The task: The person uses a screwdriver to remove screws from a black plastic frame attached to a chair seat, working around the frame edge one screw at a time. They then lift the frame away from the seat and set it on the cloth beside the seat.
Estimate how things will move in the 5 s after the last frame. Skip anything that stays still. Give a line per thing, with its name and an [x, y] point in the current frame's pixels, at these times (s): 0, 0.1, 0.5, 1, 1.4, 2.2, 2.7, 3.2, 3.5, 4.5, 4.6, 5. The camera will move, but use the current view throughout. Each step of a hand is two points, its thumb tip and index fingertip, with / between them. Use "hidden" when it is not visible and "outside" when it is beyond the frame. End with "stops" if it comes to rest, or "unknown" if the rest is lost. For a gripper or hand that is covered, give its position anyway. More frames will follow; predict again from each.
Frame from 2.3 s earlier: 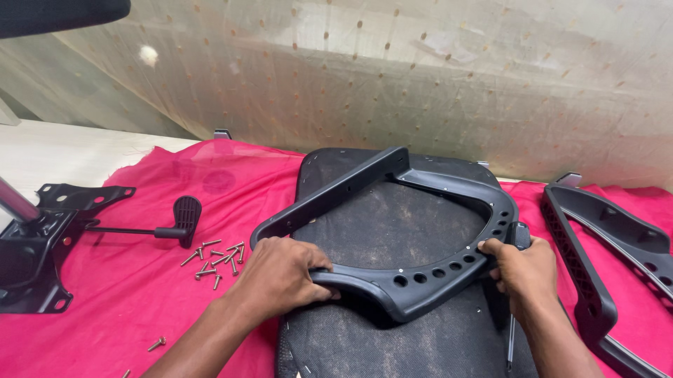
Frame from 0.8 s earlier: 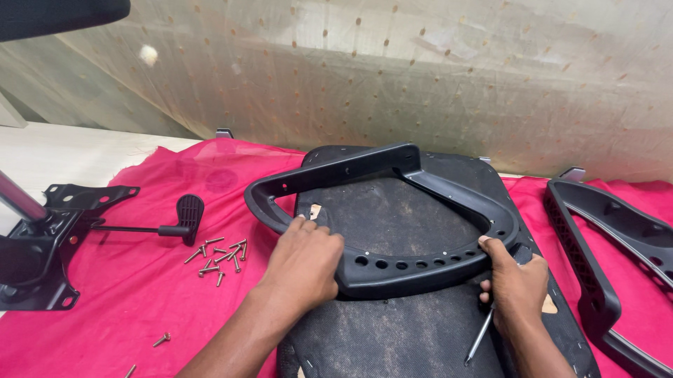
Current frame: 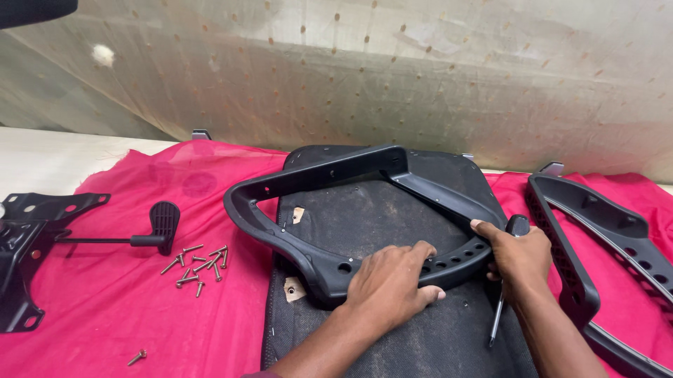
black plastic armrest frame: [363, 226] [362, 225] [361, 228] [360, 228] [360, 228] [362, 226] [362, 227] [384, 228] [391, 233] [375, 232] [374, 232] [381, 231]
black-handled screwdriver: [507, 275] [505, 274] [504, 273] [501, 275] [504, 273] [504, 274] [503, 274] [531, 306] [541, 320] [487, 279] stops
left hand: [441, 299]/[427, 259] [441, 301]/[428, 263] [440, 300]/[431, 266] [440, 301]/[428, 266] [440, 301]/[430, 265] [439, 303]/[430, 268] [435, 303]/[425, 272] [431, 317]/[441, 272] [433, 321]/[441, 277] [418, 311]/[419, 276] [414, 310]/[414, 276] [395, 302]/[397, 276]
right hand: [475, 224]/[497, 241] [475, 224]/[496, 241] [477, 225]/[495, 241] [476, 221]/[494, 242] [477, 224]/[496, 244] [477, 223]/[493, 245] [478, 223]/[494, 244] [498, 249]/[518, 269] [515, 252]/[524, 282] [463, 237]/[471, 231] [453, 240]/[462, 229] [497, 224]/[492, 237]

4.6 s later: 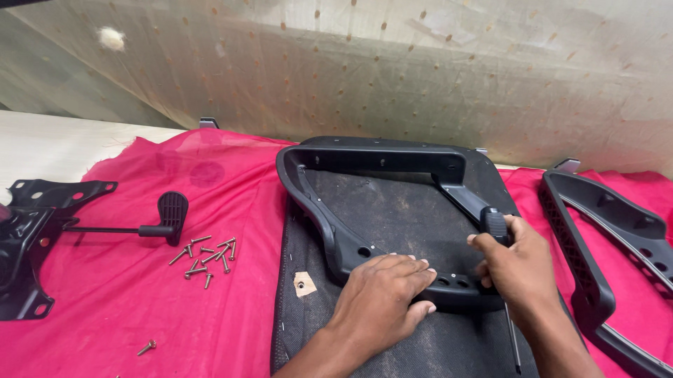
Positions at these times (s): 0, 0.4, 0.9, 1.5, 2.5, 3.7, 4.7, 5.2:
black plastic armrest frame: [391, 228] [399, 227] [408, 224] [406, 234] [410, 245] [412, 241] [416, 240] [427, 247]
black-handled screwdriver: [504, 281] [508, 282] [559, 274] [403, 221] stops
curved silver trim strip: hidden hidden hidden hidden hidden hidden [440, 304] [425, 220]
left hand: [430, 310]/[431, 275] [412, 300]/[415, 275] [354, 217]/[297, 207] [336, 233]/[326, 233] [344, 228]/[335, 228] [332, 218]/[319, 202] [326, 196]/[326, 192] [348, 203]/[347, 189]
right hand: [472, 238]/[481, 228] [521, 224]/[514, 237] [629, 239]/[633, 256] [442, 222]/[452, 223] [353, 232]/[343, 237] [367, 266]/[360, 270] [395, 274]/[389, 291] [412, 221]/[413, 240]

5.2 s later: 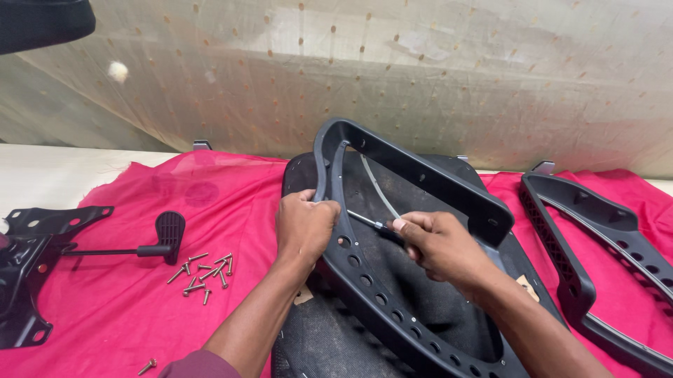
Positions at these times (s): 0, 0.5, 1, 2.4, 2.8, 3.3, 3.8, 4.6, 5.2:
black plastic armrest frame: [408, 250] [407, 252] [400, 253] [399, 253] [412, 259] [457, 257] [557, 254] [591, 275] [598, 285]
curved silver trim strip: [405, 225] [445, 202] [382, 259] [384, 294] [399, 300] [441, 300] [542, 295] [576, 304] [581, 309]
left hand: [331, 213]/[331, 200] [323, 213]/[311, 202] [322, 217]/[319, 226] [343, 225]/[306, 215] [352, 227]/[317, 224] [386, 223]/[350, 217] [484, 219]/[460, 215] [516, 231]/[493, 227] [515, 242]/[491, 239]
right hand: [393, 226]/[395, 244] [433, 200]/[427, 213] [370, 258]/[380, 251] [452, 286]/[486, 249] [475, 285]/[493, 256] [519, 286]/[545, 260] [605, 290]/[627, 269] [633, 309]/[645, 304] [637, 316]/[653, 318]

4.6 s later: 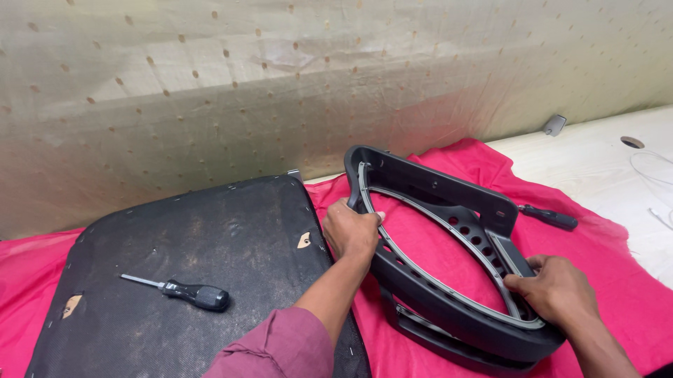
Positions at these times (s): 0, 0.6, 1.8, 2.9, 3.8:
black plastic armrest frame: [447, 252] [458, 261] [491, 259] [508, 259] [518, 250]
curved silver trim strip: [433, 281] [443, 286] [475, 285] [492, 287] [507, 277]
left hand: [381, 214]/[361, 212] [387, 225]/[367, 224] [421, 227]/[385, 217] [445, 223]/[402, 215] [440, 230]/[401, 220]
right hand: [507, 281]/[524, 275] [513, 287]/[532, 288] [541, 288]/[561, 273] [549, 293]/[584, 284] [586, 266]/[622, 270]

